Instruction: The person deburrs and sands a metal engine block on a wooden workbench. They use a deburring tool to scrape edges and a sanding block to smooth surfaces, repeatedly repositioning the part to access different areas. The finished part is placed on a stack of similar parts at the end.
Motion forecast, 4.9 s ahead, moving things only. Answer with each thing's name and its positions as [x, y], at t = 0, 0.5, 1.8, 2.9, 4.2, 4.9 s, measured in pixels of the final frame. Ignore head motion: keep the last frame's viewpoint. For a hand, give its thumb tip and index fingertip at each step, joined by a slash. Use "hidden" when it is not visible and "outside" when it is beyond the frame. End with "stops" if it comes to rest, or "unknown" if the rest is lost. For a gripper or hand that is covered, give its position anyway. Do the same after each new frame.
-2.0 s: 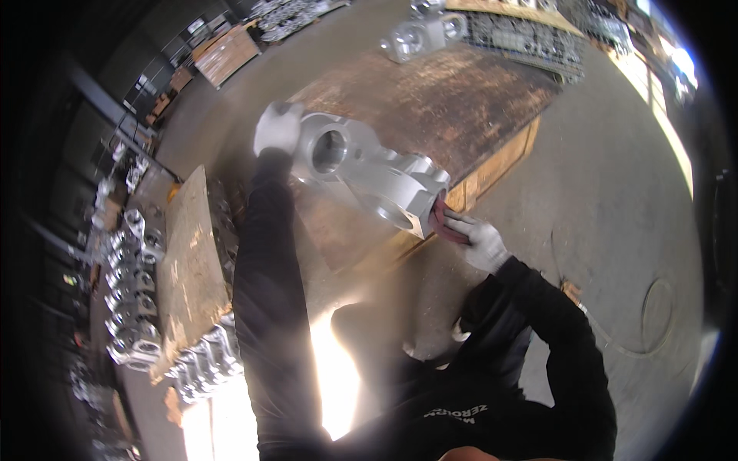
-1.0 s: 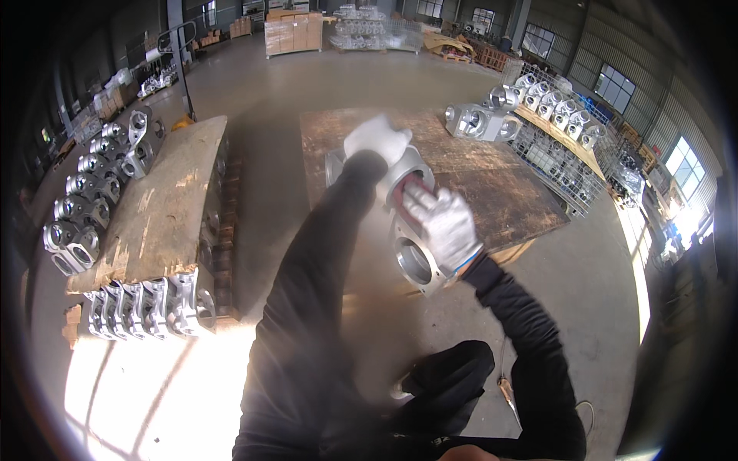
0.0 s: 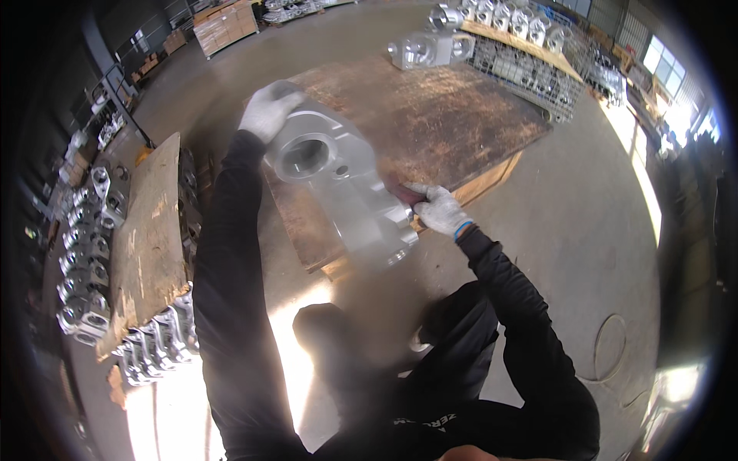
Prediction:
silver metal casting: [340, 179] [337, 185] [329, 181] [308, 210] [345, 199] [358, 185]
dark red sanding pad: [402, 192] [403, 205] [393, 134] hidden hidden hidden
slim metal deburring tool: hidden hidden hidden hidden [492, 203] [316, 253]
left hand: [299, 96]/[300, 94] [290, 96]/[292, 95] [269, 114]/[273, 96] [227, 108]/[233, 120] [344, 150]/[284, 146] [238, 188]/[252, 186]
right hand: [427, 206]/[413, 187] [417, 223]/[407, 209] [402, 140]/[399, 135] [482, 338]/[483, 340] [471, 245]/[469, 236] [341, 285]/[330, 260]

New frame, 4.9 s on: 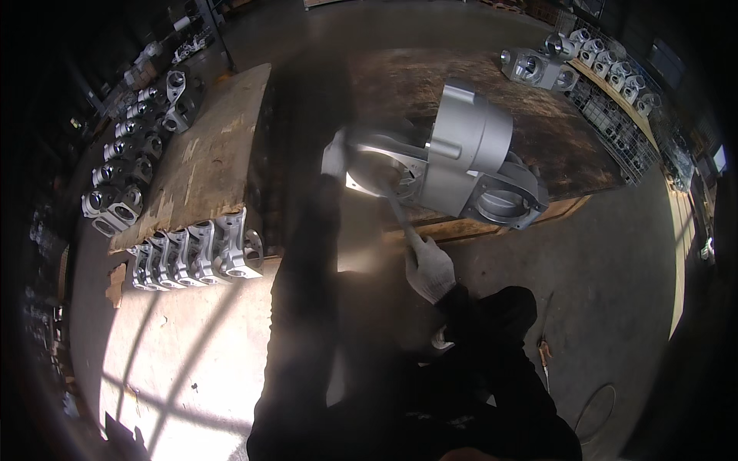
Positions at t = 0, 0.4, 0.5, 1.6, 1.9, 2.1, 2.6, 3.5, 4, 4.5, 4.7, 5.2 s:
silver metal casting: [455, 167] [461, 170] [463, 172] [461, 173] [461, 173] [460, 171] [463, 170] [465, 169] [456, 194] [423, 165] [429, 173] [426, 164]
left hand: [341, 127]/[351, 130] [347, 153]/[347, 139] [348, 153]/[348, 140] [362, 154]/[351, 136] [362, 155]/[351, 138] [355, 152]/[350, 140] [369, 160]/[354, 140] [351, 139]/[356, 135] [341, 171]/[347, 163] [375, 136]/[385, 141] [383, 109]/[392, 117] [388, 67]/[395, 79]
right hand: [411, 253]/[410, 226] [400, 231]/[397, 204] [401, 231]/[398, 204] [398, 226]/[400, 206] [397, 226]/[397, 209] [400, 220]/[406, 204] [396, 226]/[398, 209] [533, 331]/[544, 315] [569, 302]/[575, 293] [493, 114]/[480, 133] [481, 113]/[479, 131] [505, 159]/[508, 170]

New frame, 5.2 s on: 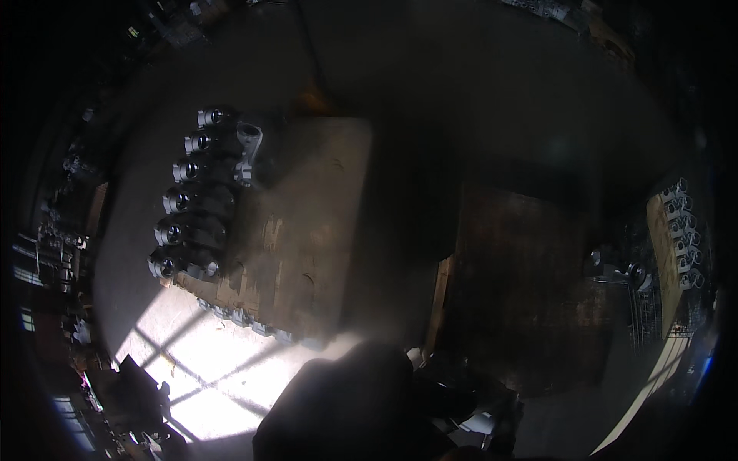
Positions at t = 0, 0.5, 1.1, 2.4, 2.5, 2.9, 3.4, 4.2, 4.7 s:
silver metal casting: [461, 398] [466, 276] [323, 117] [314, 131] [314, 132] [314, 119] [323, 117] stops
left hand: [485, 320]/[485, 317] [477, 231]/[477, 234] [318, 117]/[315, 121] [301, 113]/[302, 124] [302, 111]/[303, 123] [293, 109]/[287, 116] [323, 282]/[322, 287] [327, 274]/[327, 278] [332, 331]/[328, 332]
right hand: [506, 400]/[507, 395] [506, 300]/[515, 290] [343, 133]/[346, 131] [376, 154]/[380, 165] [375, 154]/[380, 165] [379, 128]/[379, 139] [469, 209]/[471, 207] [487, 360]/[481, 365] [469, 403]/[459, 410]

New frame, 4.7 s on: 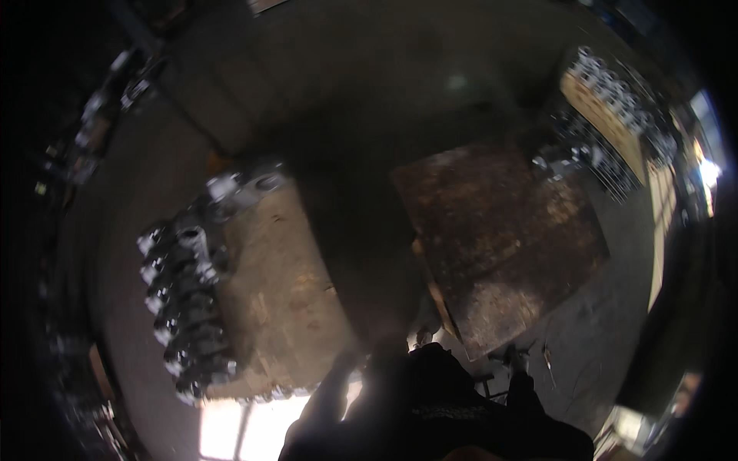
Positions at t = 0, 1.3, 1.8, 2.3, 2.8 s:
silver metal casting: [562, 161] hidden hidden [564, 225] [526, 325]
left hand: [361, 357]/[358, 360] [487, 302]/[480, 293] [491, 292]/[486, 280] [488, 299]/[477, 294] [505, 358]/[491, 347]
right hand: [509, 343]/[505, 352] [536, 196]/[537, 195] [552, 205]/[554, 201] [554, 246]/[558, 236] [510, 331]/[513, 315]

